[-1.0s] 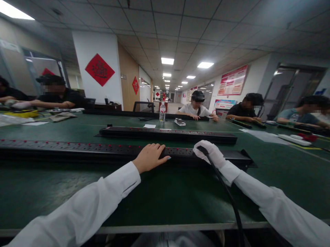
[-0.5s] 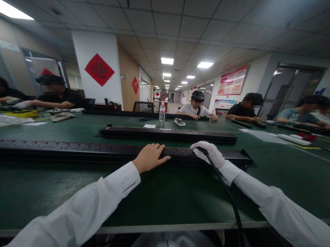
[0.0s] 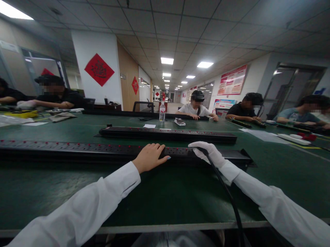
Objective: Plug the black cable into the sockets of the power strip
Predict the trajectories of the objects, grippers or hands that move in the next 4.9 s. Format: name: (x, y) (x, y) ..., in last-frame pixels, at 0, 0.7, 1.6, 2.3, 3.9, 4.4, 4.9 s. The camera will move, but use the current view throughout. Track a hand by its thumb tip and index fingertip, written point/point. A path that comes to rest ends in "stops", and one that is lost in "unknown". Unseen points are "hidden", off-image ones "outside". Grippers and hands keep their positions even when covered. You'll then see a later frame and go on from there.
black power cable with plug: (226, 187) (226, 187) (226, 188) (232, 186) hidden (232, 186) (232, 186)
right hand: (196, 150)/(190, 146) (196, 150)/(191, 146) (195, 151)/(196, 149) (200, 151)/(202, 151) unknown

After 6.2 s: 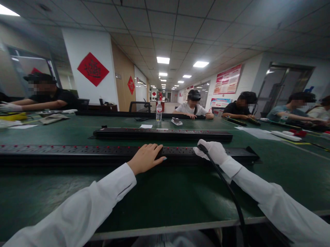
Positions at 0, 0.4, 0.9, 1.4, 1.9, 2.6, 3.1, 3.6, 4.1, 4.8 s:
right hand: (196, 149)/(201, 147) (196, 149)/(203, 147) (196, 148)/(205, 149) (197, 149)/(205, 149) (197, 149)/(206, 151) stops

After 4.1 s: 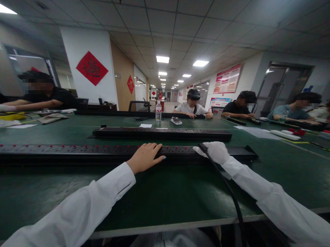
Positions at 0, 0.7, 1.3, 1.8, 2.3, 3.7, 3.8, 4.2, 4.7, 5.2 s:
black power cable with plug: (227, 185) (229, 187) (222, 179) (215, 180) (227, 168) (210, 183) (213, 179) (231, 167) (215, 182) (213, 180)
right hand: (197, 149)/(205, 151) (194, 146)/(204, 152) (192, 144)/(196, 144) (193, 144)/(198, 145) (192, 127)/(197, 129) (186, 142)/(190, 142) (186, 140)/(192, 141) (194, 123)/(195, 124) (186, 144)/(191, 145) (186, 148)/(192, 141)

